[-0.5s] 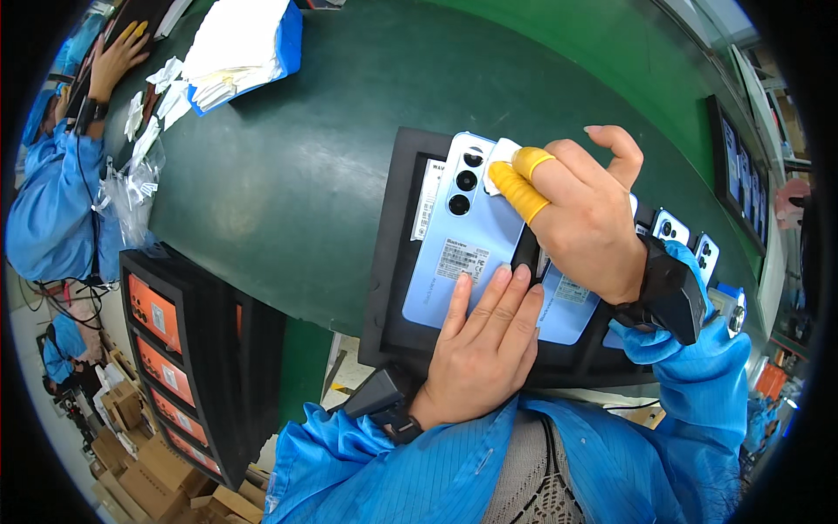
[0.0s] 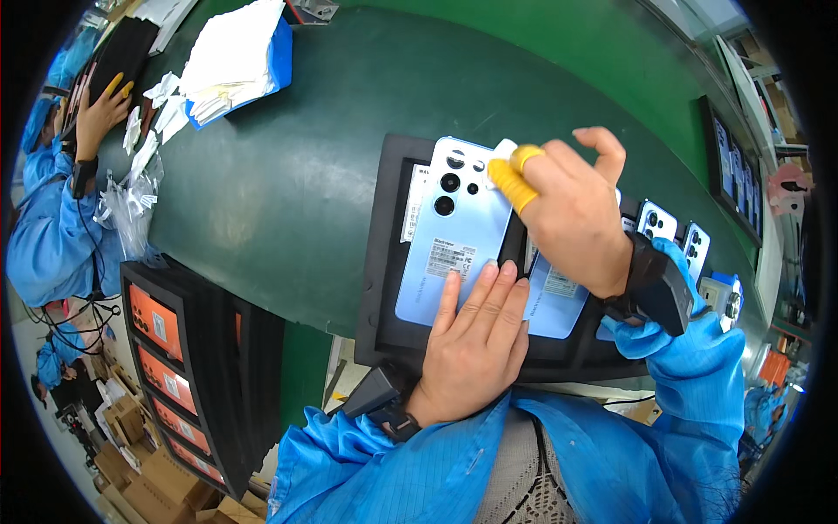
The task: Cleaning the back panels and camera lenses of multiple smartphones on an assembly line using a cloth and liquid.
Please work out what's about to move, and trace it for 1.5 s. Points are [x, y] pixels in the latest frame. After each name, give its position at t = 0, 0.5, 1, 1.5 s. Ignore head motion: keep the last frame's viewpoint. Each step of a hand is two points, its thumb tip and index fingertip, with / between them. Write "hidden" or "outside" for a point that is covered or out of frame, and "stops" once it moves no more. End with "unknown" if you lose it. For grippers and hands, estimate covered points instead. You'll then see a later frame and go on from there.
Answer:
small white cleaning cloth: [501, 159] [621, 159] [700, 352] [696, 358]
left hand: [518, 323]/[522, 282] [507, 318]/[511, 276] [485, 311]/[489, 274] [432, 263]/[415, 223]
right hand: [514, 198]/[499, 181] [643, 203]/[634, 185] [702, 370]/[708, 358] [661, 343]/[674, 334]

